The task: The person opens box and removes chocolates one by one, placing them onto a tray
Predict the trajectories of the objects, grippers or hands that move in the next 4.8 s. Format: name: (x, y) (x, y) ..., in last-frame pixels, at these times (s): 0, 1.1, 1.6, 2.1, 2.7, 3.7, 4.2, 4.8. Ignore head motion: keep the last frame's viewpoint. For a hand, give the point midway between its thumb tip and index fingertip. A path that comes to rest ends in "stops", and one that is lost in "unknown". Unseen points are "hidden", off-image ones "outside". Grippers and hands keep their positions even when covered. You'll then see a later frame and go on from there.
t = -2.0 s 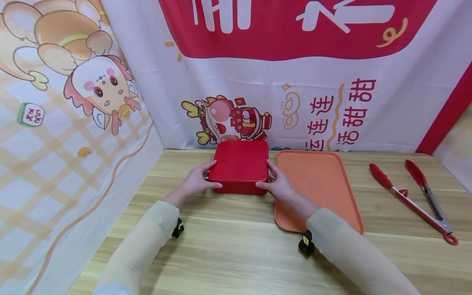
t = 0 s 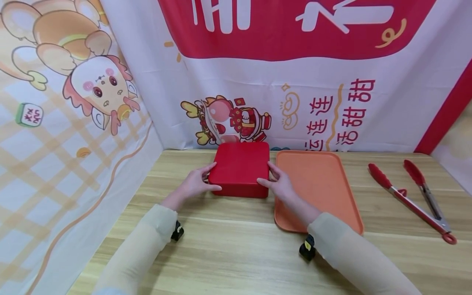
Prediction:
red square box lid: (240, 163) (239, 160) (236, 158) (238, 157) (243, 171) (236, 230) (234, 235) (232, 234)
left hand: (216, 174) (215, 172) (209, 167) (207, 166) (208, 180) (198, 222) stops
right hand: (260, 168) (258, 163) (257, 159) (261, 160) (268, 164) (263, 214) (261, 218) (259, 218)

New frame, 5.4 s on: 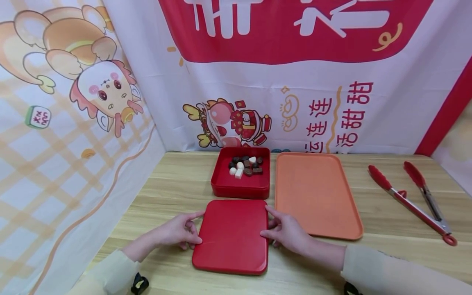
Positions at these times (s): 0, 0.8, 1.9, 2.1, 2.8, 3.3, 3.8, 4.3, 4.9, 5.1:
left hand: (200, 225) (200, 225) (202, 228) (202, 228) (213, 204) (217, 176) (213, 165) (216, 172) stops
right hand: (258, 218) (255, 221) (259, 221) (260, 219) (283, 208) (311, 197) (345, 185) (378, 181) (409, 184) (416, 187)

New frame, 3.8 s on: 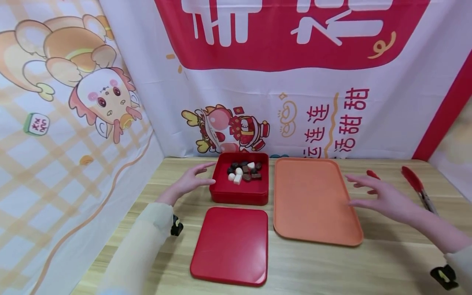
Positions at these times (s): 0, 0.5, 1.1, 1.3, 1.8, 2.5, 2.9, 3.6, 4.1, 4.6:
red and steel tongs: (419, 195) (419, 195) (419, 195) (419, 195) (415, 204) (415, 202) (414, 199) (396, 156) (359, 160) (336, 158)
right hand: (343, 190) (376, 185) (407, 189) (414, 192) (411, 197) (412, 200) (408, 200) (401, 164) (366, 166) (346, 162)

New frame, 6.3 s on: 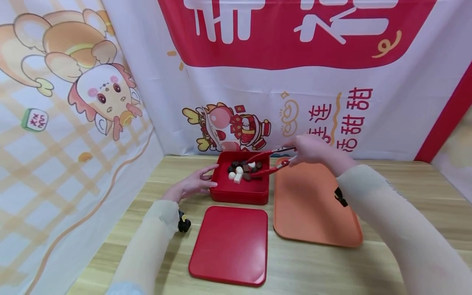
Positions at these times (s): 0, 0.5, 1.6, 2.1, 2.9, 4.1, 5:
red and steel tongs: (274, 161) (262, 167) (259, 170) (261, 171) (255, 172) (263, 162) (300, 159)
white rectangular chocolate: (238, 178) (238, 178) (238, 178) (238, 182) (234, 184) (237, 168) (271, 163)
right hand: (280, 156) (268, 164) (265, 168) (265, 167) (261, 169) (270, 160) (308, 157)

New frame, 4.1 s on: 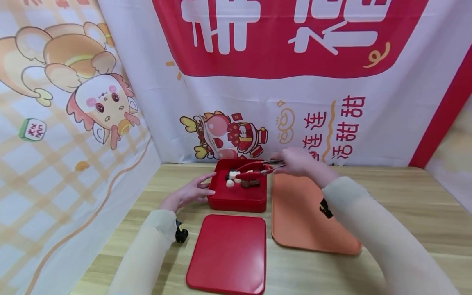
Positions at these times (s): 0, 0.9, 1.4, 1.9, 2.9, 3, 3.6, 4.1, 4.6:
red and steel tongs: (260, 169) (297, 166) (311, 166) (315, 168) (313, 172) (313, 172) (313, 165) (302, 162) (271, 174)
white rectangular chocolate: (235, 175) (268, 169) (282, 168) (287, 168) (286, 174) (286, 174) (287, 175) (287, 175) hidden
right hand: (267, 166) (304, 163) (318, 165) (322, 167) (318, 172) (317, 172) (318, 165) (306, 161) (276, 171)

